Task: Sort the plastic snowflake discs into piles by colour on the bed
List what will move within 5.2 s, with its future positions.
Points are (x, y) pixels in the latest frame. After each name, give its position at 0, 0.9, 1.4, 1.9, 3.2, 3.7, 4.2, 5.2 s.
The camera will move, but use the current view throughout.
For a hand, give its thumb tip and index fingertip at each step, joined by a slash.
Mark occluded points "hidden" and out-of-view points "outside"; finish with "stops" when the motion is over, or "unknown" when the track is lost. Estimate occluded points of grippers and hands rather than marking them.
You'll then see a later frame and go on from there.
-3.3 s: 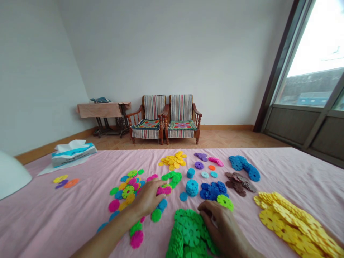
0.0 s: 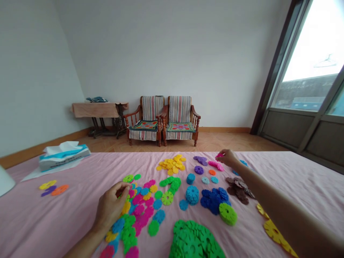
bunch of magenta snowflake discs: (148, 211) (148, 211) (148, 212) (150, 218) (177, 175) (218, 157) hidden hidden
right hand: (215, 157)/(216, 156) (200, 165)/(199, 166) (144, 224)/(137, 211) (147, 226)/(145, 222) (177, 177)/(176, 176) (216, 154)/(218, 153) (219, 151)/(221, 149) (150, 182)/(153, 176)

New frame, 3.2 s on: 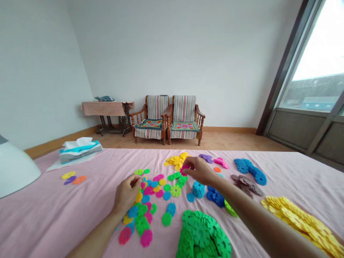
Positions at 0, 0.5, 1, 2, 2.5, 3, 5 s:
bunch of magenta snowflake discs: (184, 170) (223, 155) hidden hidden hidden hidden hidden
right hand: (185, 171)/(184, 171) (221, 152)/(223, 151) (224, 149)/(226, 147) (159, 176)/(161, 171) (158, 177)/(161, 173) (158, 177)/(160, 174) unknown

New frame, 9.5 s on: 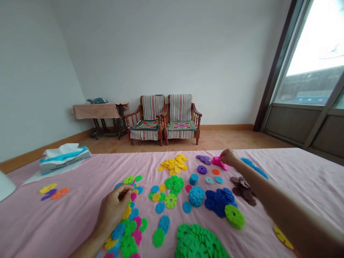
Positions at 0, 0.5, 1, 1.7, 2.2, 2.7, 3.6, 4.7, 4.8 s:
large lime green snowflake disc: (170, 201) (170, 201) (170, 201) (160, 221) (152, 224) stops
small coral pink snowflake disc: (189, 188) (189, 188) (189, 188) (189, 188) (189, 188) (189, 188) (153, 166) stops
left hand: (132, 191)/(133, 190) (131, 190)/(134, 190) (135, 195)/(140, 193) (158, 212)/(162, 211) (179, 197)/(184, 194) (190, 189)/(192, 190) (147, 166)/(150, 164) (136, 198)/(139, 201) (136, 197)/(135, 202)

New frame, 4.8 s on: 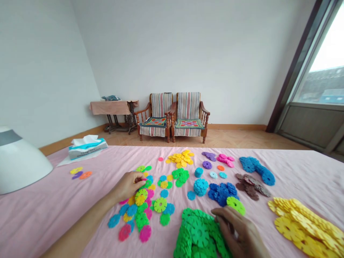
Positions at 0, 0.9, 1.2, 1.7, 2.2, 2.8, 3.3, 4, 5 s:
few magenta snowflake discs: hidden hidden hidden (137, 190) (138, 190) (144, 193) (148, 192) (162, 189) (228, 157)
left hand: (147, 183)/(146, 187) (140, 175)/(142, 176) (146, 188)/(150, 185) (130, 194)/(138, 189) (135, 192)/(138, 190) (145, 201)/(146, 199) (148, 198)/(151, 192) (162, 188)/(162, 189) (140, 173)/(141, 174)
right hand: (218, 219)/(212, 217) (218, 220)/(211, 218) (218, 220)/(211, 217) (219, 219)/(212, 217) (219, 220)/(211, 217) (220, 222)/(211, 218) (219, 221)/(211, 217) (217, 216)/(210, 213) (226, 156)/(229, 155)

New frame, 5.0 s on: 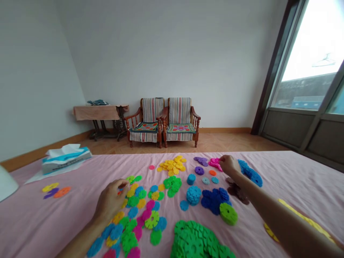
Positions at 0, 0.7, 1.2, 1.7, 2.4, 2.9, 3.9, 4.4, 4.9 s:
magenta snowflake disc: (150, 205) (150, 205) (149, 207) (170, 186) (221, 162) hidden hidden hidden hidden
magenta snowflake disc: (147, 214) (147, 214) (147, 214) (147, 214) (147, 214) (147, 214) (151, 208) (216, 159) hidden
right hand: (218, 160)/(220, 159) (185, 187)/(182, 191) (153, 215)/(148, 213) (175, 188)/(172, 191) (219, 159)/(222, 157) (191, 172)/(188, 174) (156, 205)/(154, 209) (217, 158)/(218, 160) (222, 160)/(224, 159)

